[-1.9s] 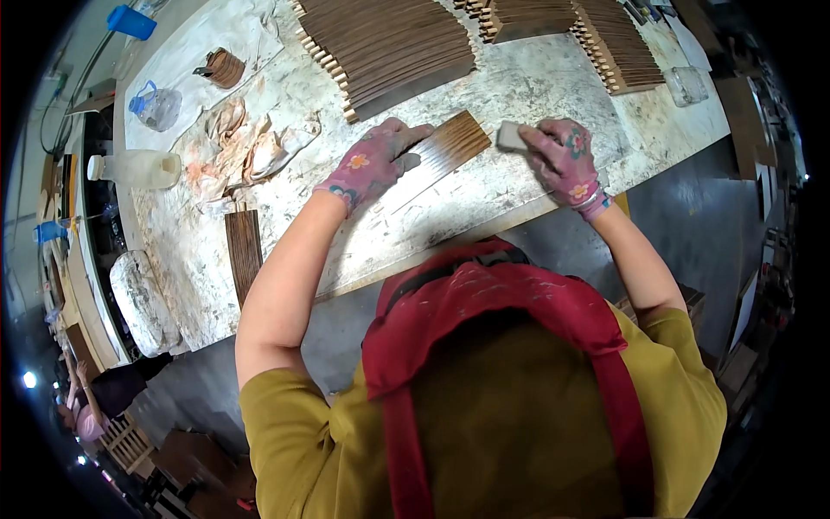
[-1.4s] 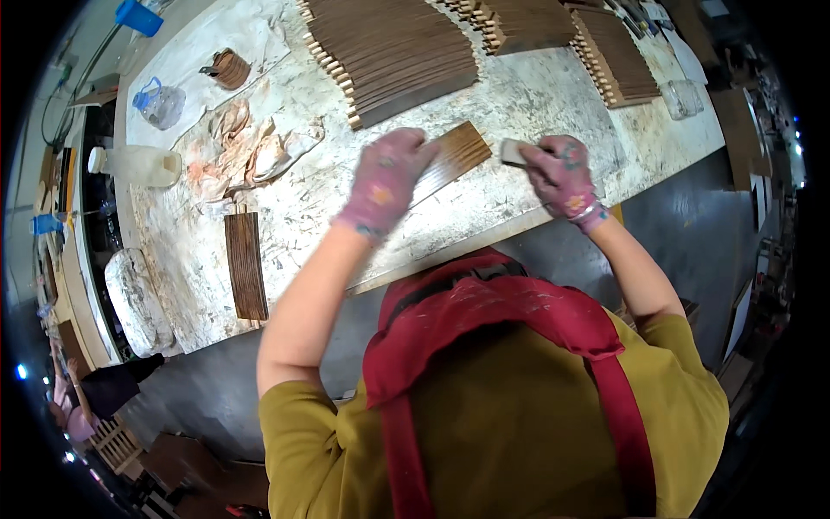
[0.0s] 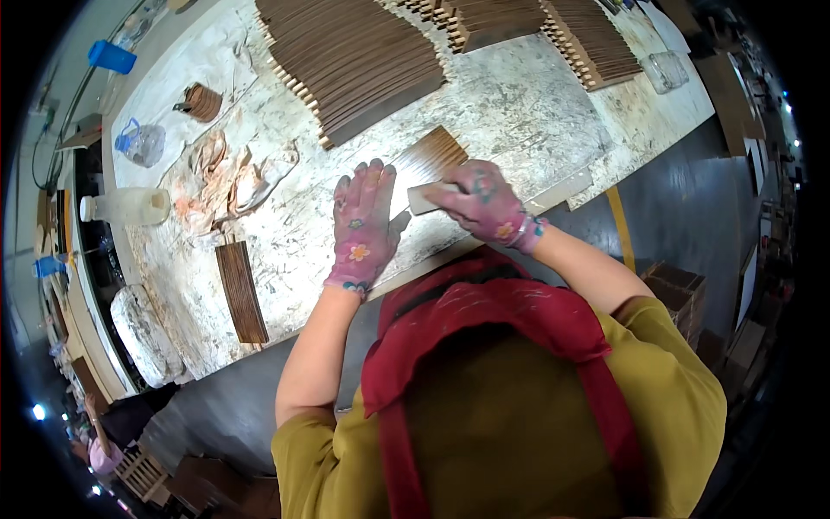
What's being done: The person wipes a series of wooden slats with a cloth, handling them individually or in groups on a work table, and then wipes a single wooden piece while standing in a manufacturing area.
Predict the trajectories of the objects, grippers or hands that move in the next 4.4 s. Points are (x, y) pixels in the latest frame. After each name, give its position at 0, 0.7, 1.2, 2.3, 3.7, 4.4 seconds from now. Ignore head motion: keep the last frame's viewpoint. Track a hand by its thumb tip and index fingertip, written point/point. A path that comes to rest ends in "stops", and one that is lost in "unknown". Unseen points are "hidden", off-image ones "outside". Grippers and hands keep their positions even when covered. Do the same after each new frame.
dark wooden slat with dowel ends: (406, 174) (411, 181) (407, 184) (403, 191) (395, 206) (385, 199)
pale sponge block with brown face: (427, 197) (453, 140) (511, 148) (489, 187) (334, 186) (428, 140)
left hand: (402, 215)/(389, 170) (401, 218)/(396, 173) (410, 210)/(397, 172) (405, 216)/(400, 173) (439, 229)/(439, 202) (364, 251)/(312, 219)
right hand: (454, 199)/(432, 186) (459, 153)/(461, 125) (530, 148)/(512, 145) (499, 190)/(492, 166) (361, 186)/(330, 180) (452, 139)/(433, 141)

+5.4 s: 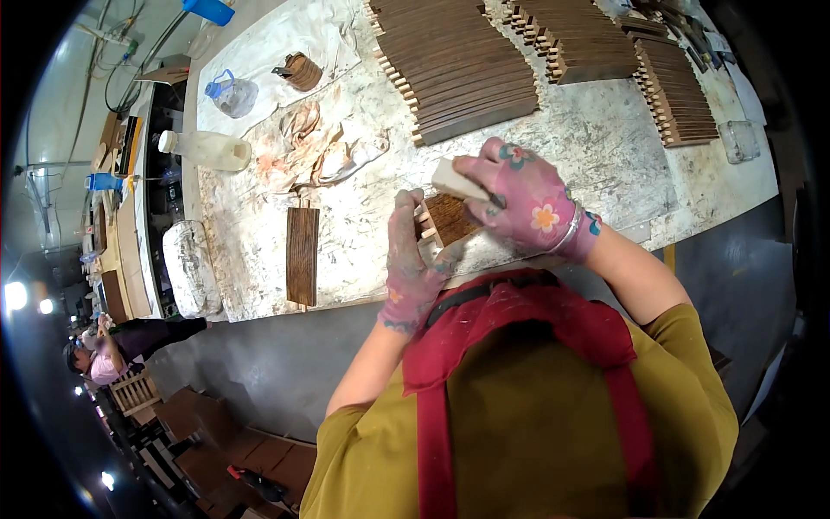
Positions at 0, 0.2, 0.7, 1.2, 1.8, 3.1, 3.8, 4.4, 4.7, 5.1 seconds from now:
dark wooden slat with dowel ends: (477, 208) (478, 208) (482, 210) (481, 201) (479, 204) (459, 210) (310, 232) (301, 245) (302, 249) (303, 255)
pale sponge block with brown face: (459, 182) (464, 186) (464, 192) (456, 192) (497, 165) (563, 154) (554, 174) (448, 152) (412, 151) (395, 177)
left hand: (463, 242)/(404, 197) (463, 246)/(408, 197) (469, 245)/(419, 194) (464, 241)/(425, 189) (445, 229)/(419, 177) (406, 225)/(395, 201) (336, 251)/(304, 225) (316, 263)/(282, 239) (328, 194)/(316, 162) (368, 178)/(375, 145)
right hand: (475, 204)/(459, 169) (478, 207)/(465, 174) (480, 207)/(471, 173) (466, 208)/(467, 180) (501, 184)/(505, 153) (561, 168)/(568, 137) (569, 180)/(549, 163) (471, 149)/(442, 161) (432, 141)/(403, 161) (403, 156)/(381, 172)

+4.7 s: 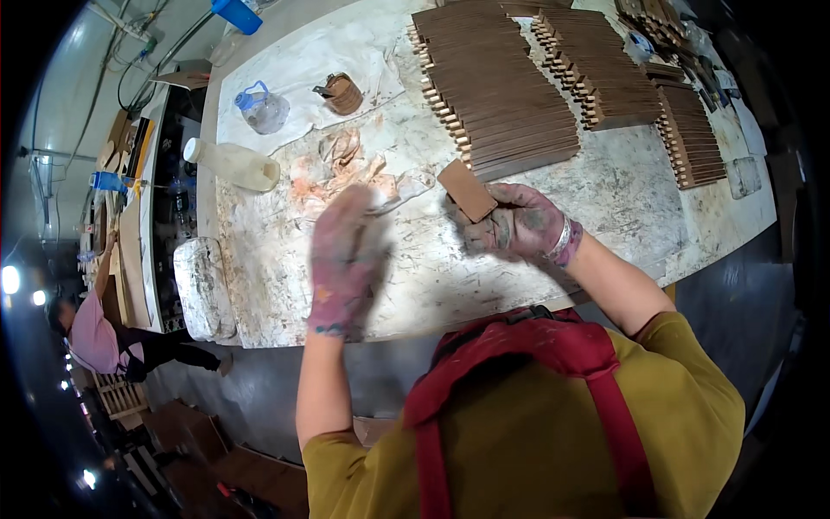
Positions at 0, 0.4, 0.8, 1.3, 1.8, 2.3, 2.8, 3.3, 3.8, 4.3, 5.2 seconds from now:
pale sponge block with brown face: (467, 191) (448, 216) (419, 138) (390, 102) (375, 85) (352, 74) (354, 68) (357, 66) (363, 73) (358, 77) (392, 69)
left hand: (381, 229)/(371, 194) (422, 215)/(433, 182) (301, 114)/(303, 99) (324, 97)/(317, 94) (321, 86)/(321, 87) (305, 83)/(303, 84) (301, 87)/(299, 86) (318, 71)/(318, 69) (326, 74)/(327, 72) (330, 79)/(328, 72) (322, 86)/(317, 80)
right hand: (488, 182)/(458, 200) (459, 196)/(432, 210) (435, 124)/(412, 135) (401, 87)/(383, 99) (378, 93)/(376, 80) (371, 66)/(342, 59) (368, 60)/(349, 58) (356, 64)/(361, 60) (357, 73)/(365, 71) (354, 74)/(363, 72) (400, 74)/(379, 56)

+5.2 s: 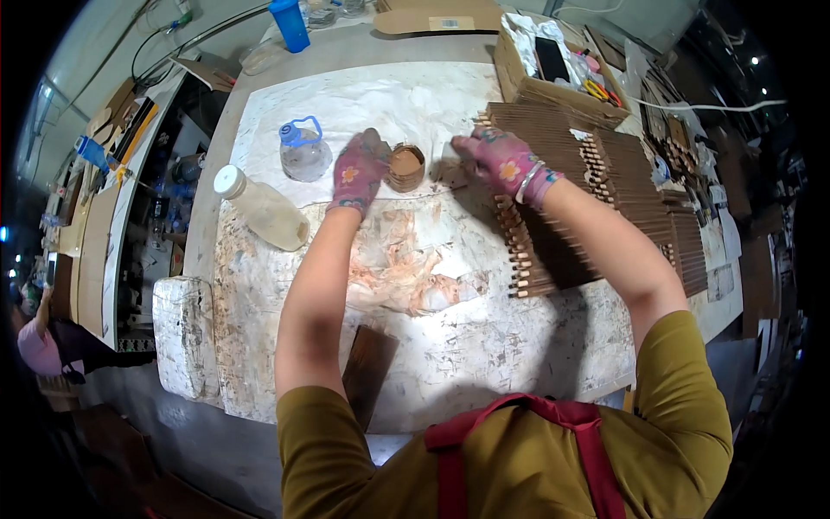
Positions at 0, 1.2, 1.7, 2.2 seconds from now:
dark wooden slat with dowel ends: (568, 279) (558, 342) (575, 339) (573, 337)
pale sponge block with brown face: (464, 158) (641, 275) (599, 329) (598, 332)
left hand: (383, 150)/(377, 141) (549, 327)/(540, 308) (555, 353)/(567, 319) (560, 352)/(568, 317)
right hand: (472, 167)/(455, 140) (652, 283)/(639, 275) (609, 330)/(598, 316) (605, 339)/(600, 323)

